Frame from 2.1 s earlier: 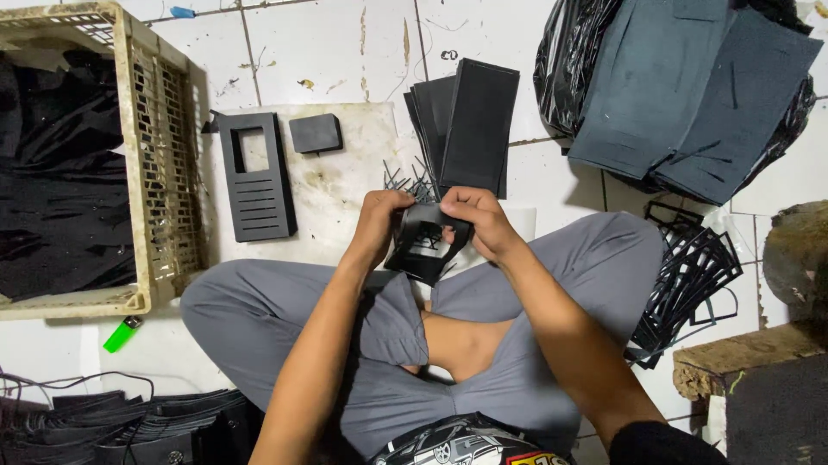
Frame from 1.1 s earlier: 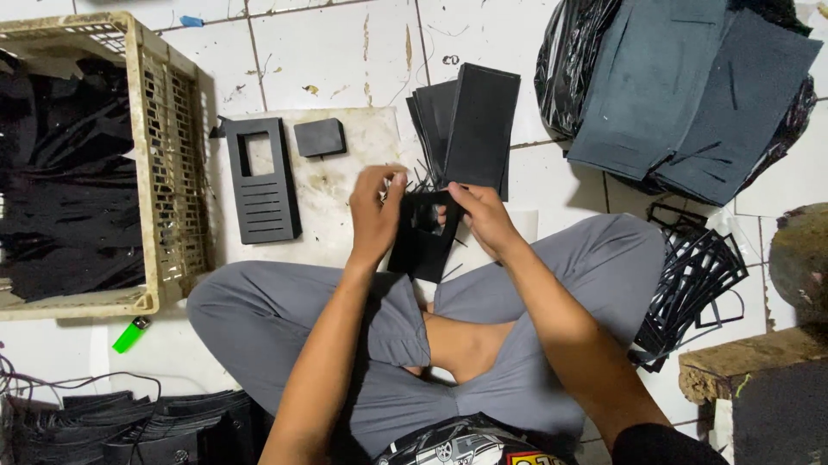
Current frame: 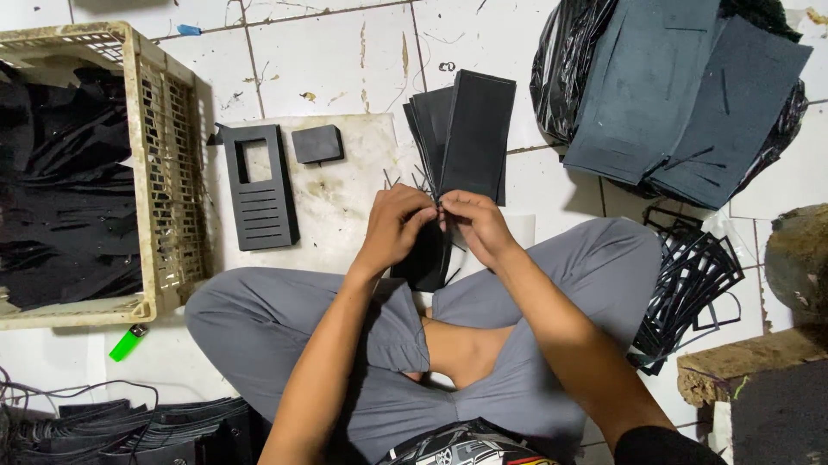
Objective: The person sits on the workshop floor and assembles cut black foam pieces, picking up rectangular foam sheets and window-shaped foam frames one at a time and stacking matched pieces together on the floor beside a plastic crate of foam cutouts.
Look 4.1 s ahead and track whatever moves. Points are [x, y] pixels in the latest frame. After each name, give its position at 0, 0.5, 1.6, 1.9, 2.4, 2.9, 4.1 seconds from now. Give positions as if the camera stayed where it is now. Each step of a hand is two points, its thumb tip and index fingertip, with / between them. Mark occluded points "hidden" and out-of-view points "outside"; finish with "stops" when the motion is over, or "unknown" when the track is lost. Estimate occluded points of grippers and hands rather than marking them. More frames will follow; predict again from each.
black foam panel with window and slots: [426, 248] [427, 235] [387, 187] [392, 190] [350, 170] [348, 170] [625, 286]
thin black foam border frame: hidden hidden hidden hidden [406, 222] [414, 228] [702, 348]
left hand: [437, 208]/[438, 214] [388, 179]/[395, 186] [392, 184]/[388, 187] [407, 196]/[396, 189] [367, 175]/[357, 174] [361, 171]/[347, 165] [619, 312]/[600, 320]
right hand: [446, 201]/[440, 204] [424, 230]/[425, 208] [434, 216]/[433, 232] [427, 217]/[436, 234] [418, 246]/[428, 250] [432, 256]/[436, 261] [692, 356]/[734, 355]

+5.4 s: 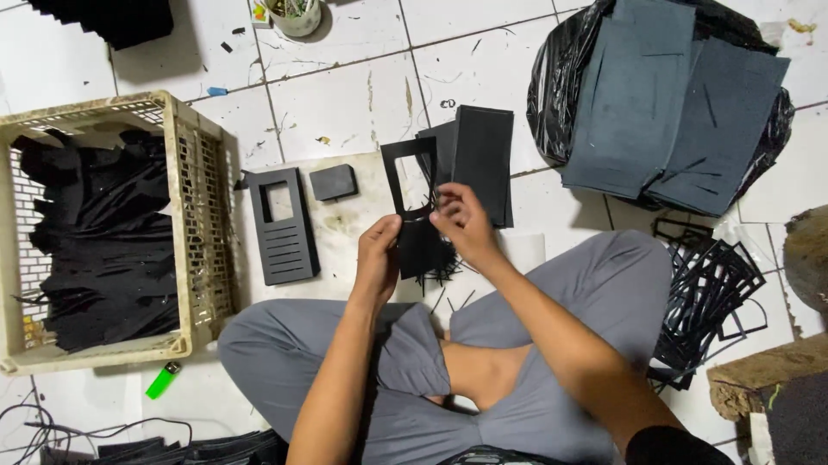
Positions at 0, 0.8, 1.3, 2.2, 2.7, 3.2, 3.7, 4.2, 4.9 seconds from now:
black foam panel with window and slots: [415, 213] [424, 218] [389, 207] [420, 222] [412, 219] [413, 220] [418, 221] [401, 213] [401, 215]
left hand: [396, 221]/[404, 223] [413, 222]/[421, 228] [368, 216]/[381, 216] [408, 228]/[410, 220] [393, 224]/[393, 217] [392, 221]/[394, 218] [400, 221]/[402, 216] [375, 221]/[376, 214] [374, 220]/[376, 214]
right hand: [428, 216]/[440, 188] [412, 238]/[432, 206] [472, 194]/[463, 212] [416, 239]/[421, 230] [419, 234]/[419, 222] [422, 232]/[422, 233] [435, 223]/[434, 226] [448, 232]/[444, 230] [443, 219]/[438, 228]

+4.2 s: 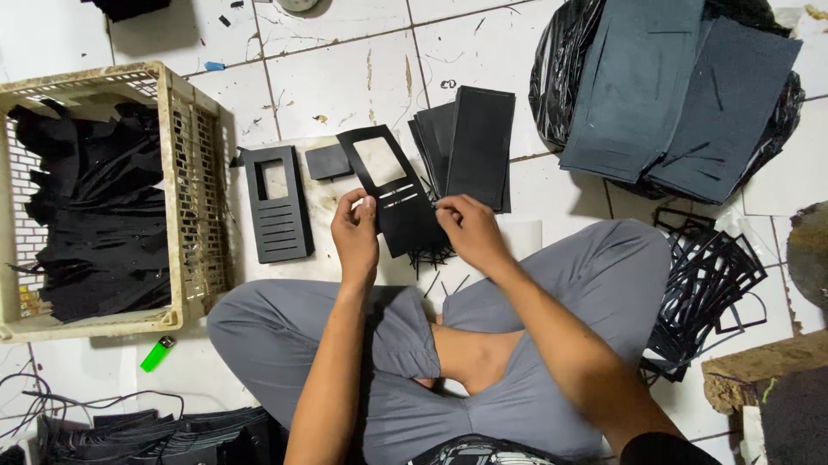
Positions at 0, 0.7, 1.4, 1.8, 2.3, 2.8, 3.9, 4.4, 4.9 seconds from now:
black foam panel with window and slots: [395, 192] [394, 195] [397, 198] [397, 211] [405, 212] [409, 210] [398, 202] [404, 205] [375, 193]
left hand: [368, 199]/[369, 193] [367, 199]/[369, 192] [410, 210]/[412, 216] [388, 195]/[392, 205] [395, 196]/[399, 196] [407, 205]/[407, 211] [394, 197]/[392, 198] [405, 202]/[403, 201] [377, 195]/[379, 199]
right hand: [441, 213]/[438, 211] [435, 198]/[430, 207] [427, 209]/[423, 223] [412, 234]/[415, 248] [451, 195]/[424, 203] [420, 213]/[427, 192] [442, 208]/[428, 199] [415, 218]/[414, 209] [451, 201]/[452, 197]

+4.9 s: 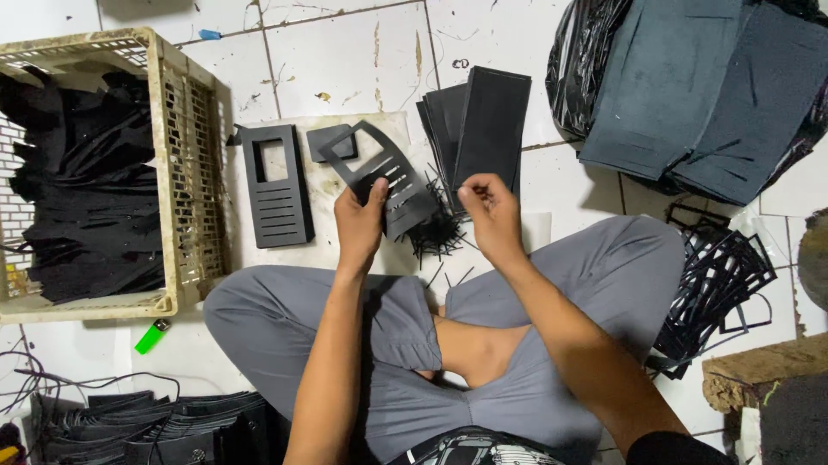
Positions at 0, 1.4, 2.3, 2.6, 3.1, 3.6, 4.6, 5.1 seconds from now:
black foam panel with window and slots: [380, 180] [393, 184] [412, 174] [310, 183] [274, 187] stops
left hand: [383, 184]/[385, 187] [393, 182]/[386, 175] [361, 223]/[365, 219] [246, 238]/[256, 235] [222, 236]/[215, 231] [315, 212]/[306, 194] [464, 191]/[467, 179] [452, 177]/[454, 168]
right hand: [461, 193]/[462, 189] [444, 208]/[444, 205] [445, 138]/[446, 135] [324, 134]/[323, 117] [283, 156]/[280, 145] [432, 202]/[426, 194] [512, 176]/[516, 168] [506, 160]/[501, 158]

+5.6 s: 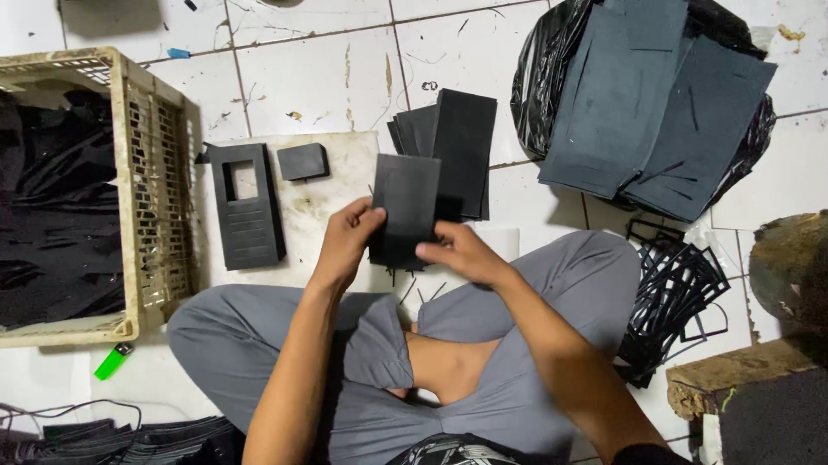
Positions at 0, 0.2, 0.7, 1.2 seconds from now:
black rectangular foam sheet: [404, 212] [405, 232] [406, 243] [411, 230]
left hand: [385, 211]/[390, 203] [379, 227]/[387, 224] [384, 222]/[368, 189] [392, 217]/[394, 230]
right hand: [420, 252]/[418, 247] [420, 223]/[414, 215] [412, 224]/[407, 213] [424, 209]/[429, 187]

